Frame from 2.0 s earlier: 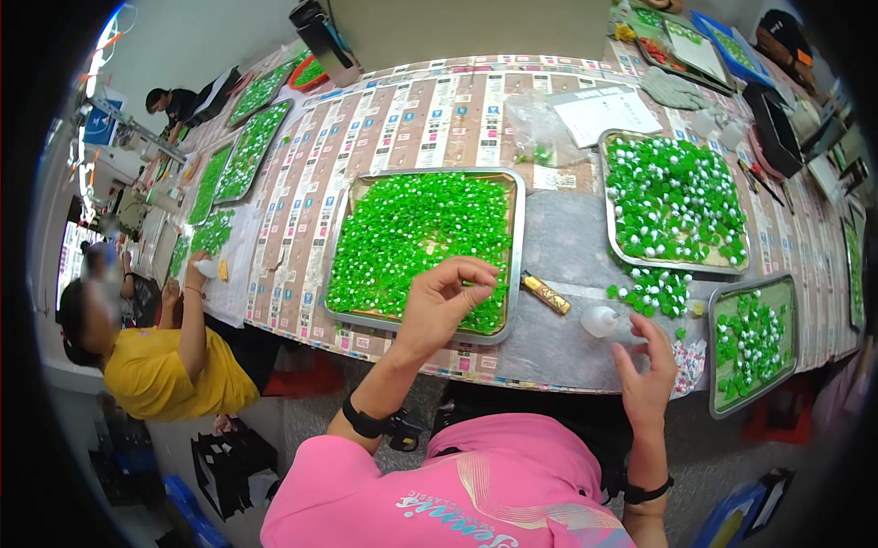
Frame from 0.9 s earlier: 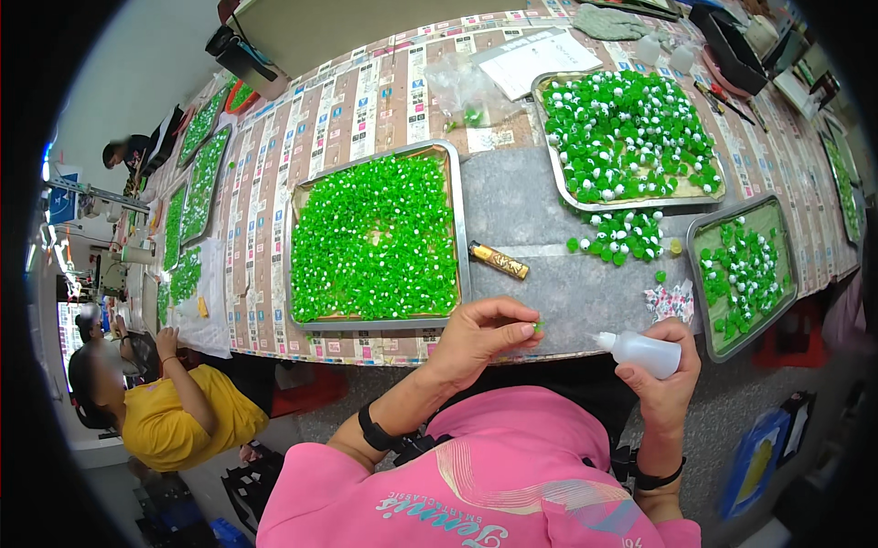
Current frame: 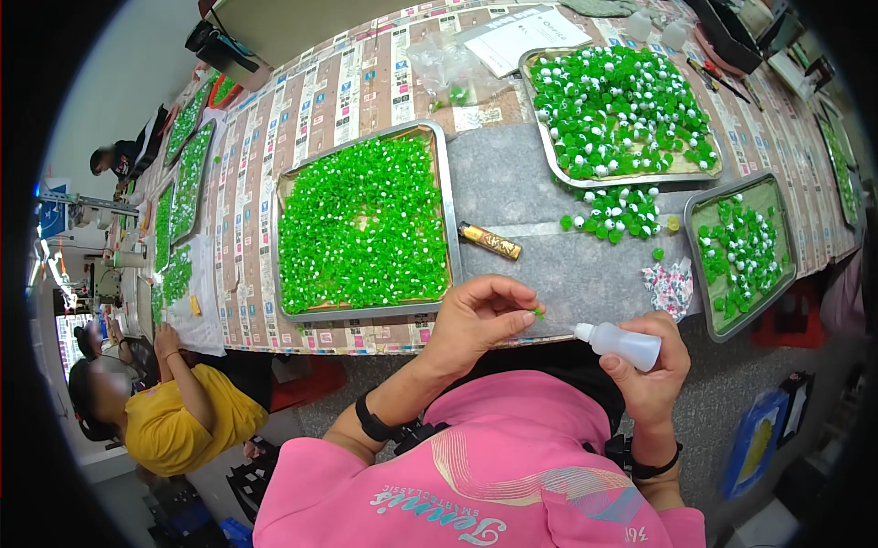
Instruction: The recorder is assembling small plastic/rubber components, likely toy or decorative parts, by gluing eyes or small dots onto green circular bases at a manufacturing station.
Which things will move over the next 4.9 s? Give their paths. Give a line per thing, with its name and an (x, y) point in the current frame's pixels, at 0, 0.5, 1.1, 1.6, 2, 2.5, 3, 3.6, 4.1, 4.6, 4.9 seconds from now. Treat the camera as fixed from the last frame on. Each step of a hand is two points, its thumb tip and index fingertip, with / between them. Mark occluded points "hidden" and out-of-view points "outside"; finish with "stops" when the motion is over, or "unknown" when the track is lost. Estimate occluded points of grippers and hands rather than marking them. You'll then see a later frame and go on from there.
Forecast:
translucent white glue bottle: (621, 344) (618, 344) (627, 344) (627, 339) (630, 344) (619, 348) (605, 301) (553, 262) stops
small green toy body: (539, 311) (538, 314) (541, 314) (543, 312) (543, 314) (541, 320) (526, 309) (520, 325) (533, 328) (547, 320) (562, 325)
green and white round toy head: hidden hidden hidden hidden hidden hidden hidden hidden hidden (603, 293) (584, 328)
left hand: (528, 319)/(526, 299) (528, 321)/(526, 298) (530, 314)/(533, 297) (531, 311)/(534, 296) (532, 316)/(533, 295) (532, 322)/(531, 300) (516, 314)/(515, 293) (508, 328)/(508, 303) (524, 328)/(521, 305) (535, 325)/(533, 298) (549, 328)/(550, 303)
right hand: (598, 360)/(627, 328) (594, 360)/(624, 328) (604, 359)/(633, 329) (606, 352)/(634, 324) (607, 357)/(637, 330) (596, 361)/(626, 333) (586, 309)/(607, 291) (558, 275)/(564, 241) (615, 250)/(617, 237) (603, 304)/(603, 285) (586, 338)/(585, 318)

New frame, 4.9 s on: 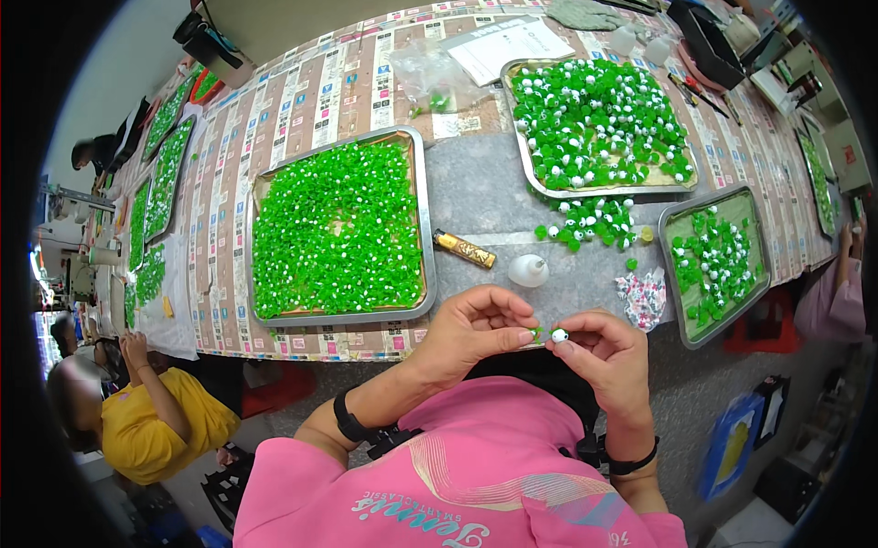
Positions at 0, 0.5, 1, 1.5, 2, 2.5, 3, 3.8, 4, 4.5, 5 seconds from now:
small green toy body: (536, 333) (540, 337) (539, 338) (544, 343) (539, 358) (537, 354) (538, 359) (538, 369) (538, 364) (539, 357) (536, 358)
green and white round toy head: (558, 336) (549, 340) (544, 342) (547, 349) (546, 353) (541, 344) (539, 348) stops
left hand: (524, 336)/(524, 311) (530, 339)/(530, 317) (529, 341)/(525, 328) (532, 350)/(537, 333) (536, 354)/(552, 337) (533, 345)/(550, 332) (530, 351)/(546, 340) (532, 361)/(543, 351) (534, 359)/(541, 348) (527, 362)/(535, 349) (526, 365)/(536, 345)
right hand: (560, 346)/(560, 326) (553, 353)/(556, 333) (549, 355)/(554, 340) (552, 356)/(557, 336) (555, 357)/(561, 339) (554, 346)/(559, 319) (551, 355)/(559, 327) (551, 361)/(566, 343) stops

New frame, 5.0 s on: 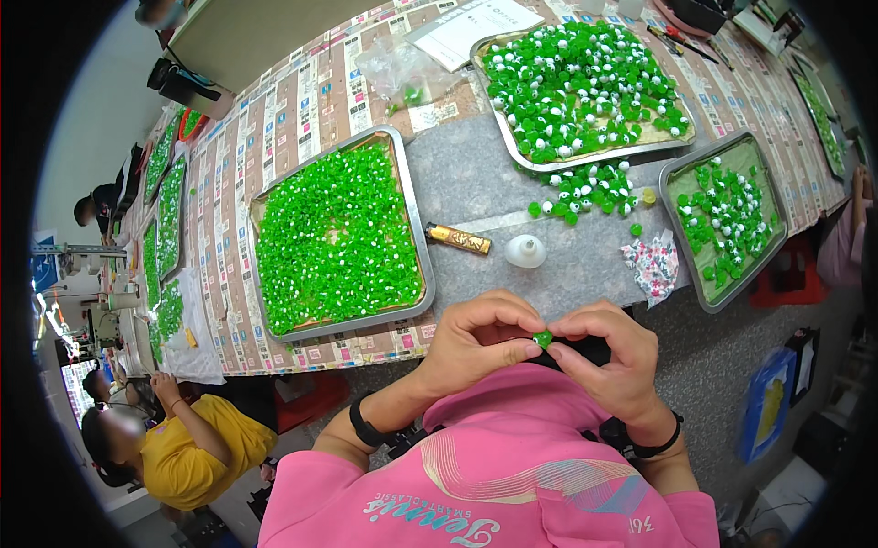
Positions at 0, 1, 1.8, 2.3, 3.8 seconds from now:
left hand: (532, 351)/(539, 329) (536, 356)/(534, 341) (538, 354)/(534, 338) (540, 352)/(536, 340) (544, 350)/(547, 312)

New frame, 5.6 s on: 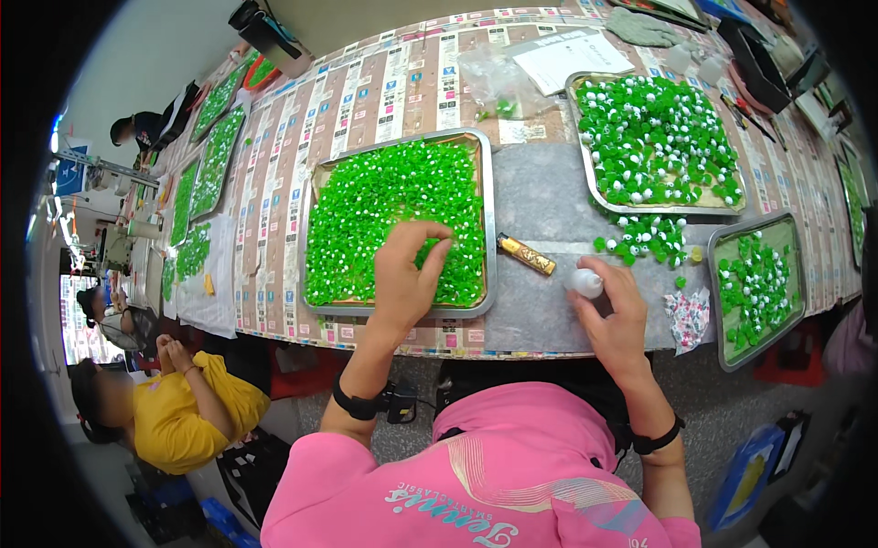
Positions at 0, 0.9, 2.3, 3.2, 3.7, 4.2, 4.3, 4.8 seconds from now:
translucent white glue bottle: (586, 284) (651, 357) (647, 359) stops
left hand: (449, 247)/(444, 235) (548, 322)/(553, 312) (549, 323)/(552, 316) (553, 335)/(553, 322) stops
right hand: (578, 299)/(590, 261) (620, 372)/(654, 344) (624, 372)/(648, 346) stops

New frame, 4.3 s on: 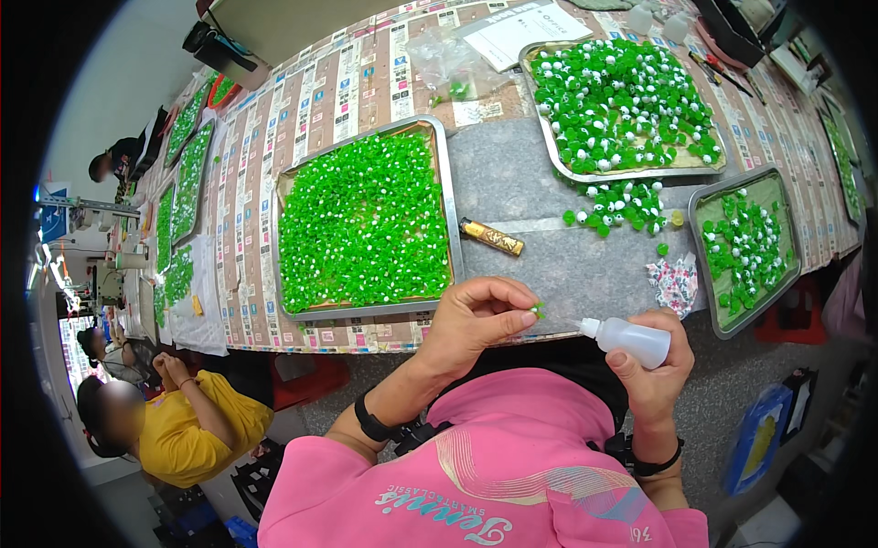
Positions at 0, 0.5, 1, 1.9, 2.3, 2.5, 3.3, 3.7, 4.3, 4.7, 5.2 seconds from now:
translucent white glue bottle: (632, 341) (626, 338) (621, 316) (563, 263) stops
small green toy body: (536, 310) (539, 311) (520, 306) (535, 316) (550, 323) (555, 330) (558, 336) (559, 335) (568, 340) stops
green and white round toy head: hidden hidden hidden hidden (587, 324) (572, 331) (565, 337) (564, 338) (572, 338) stops
left hand: (527, 320)/(524, 305) (529, 319)/(528, 307) (510, 314)/(507, 301) (522, 321)/(523, 307) (538, 330)/(539, 317) (543, 335)/(544, 322) (546, 347)/(548, 336) (546, 347)/(548, 340) (555, 342)/(556, 333) (560, 348)/(557, 341) (563, 348)/(563, 332)
right hand: (607, 356)/(634, 326) (601, 356)/(630, 325) (593, 326)/(622, 304) (663, 253)/(663, 236) (590, 337)/(593, 316) (577, 343)/(579, 321) (572, 348)/(573, 333) (570, 351)/(573, 339) (579, 353)/(580, 341) (581, 356)/(580, 345) (579, 352)/(579, 335)

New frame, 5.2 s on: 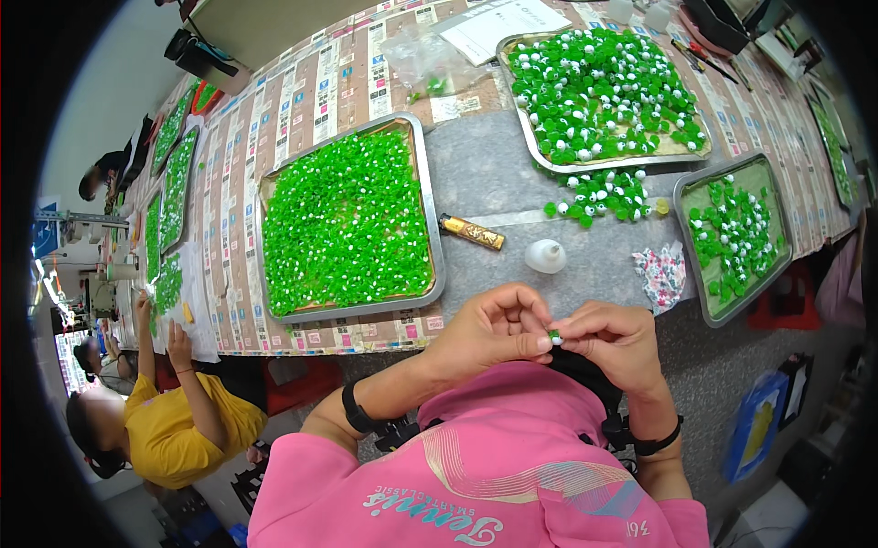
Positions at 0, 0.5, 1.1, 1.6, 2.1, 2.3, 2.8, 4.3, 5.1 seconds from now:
small green toy body: (553, 341) (555, 331) (550, 337) (549, 349) (548, 342) (555, 342) (553, 334) (651, 272) hidden
green and white round toy head: (556, 337) (558, 328) (550, 326) (549, 338) (551, 334) (552, 335) (556, 330) (652, 266) hidden
left hand: (548, 342)/(548, 326) (549, 344)/(561, 314) (539, 336)/(549, 313) (541, 347)/(549, 330) (542, 343)/(542, 324) (546, 343)/(540, 328) (546, 346)/(557, 323) (550, 334)/(553, 294) (387, 222)/(383, 212)
right hand: (565, 346)/(564, 328) (564, 336)/(567, 317) (564, 333)/(559, 314) (559, 346)/(559, 329) (559, 351)/(566, 327) (559, 353)/(566, 328) (562, 344)/(562, 321) (657, 276)/(646, 258) (712, 264)/(714, 248)

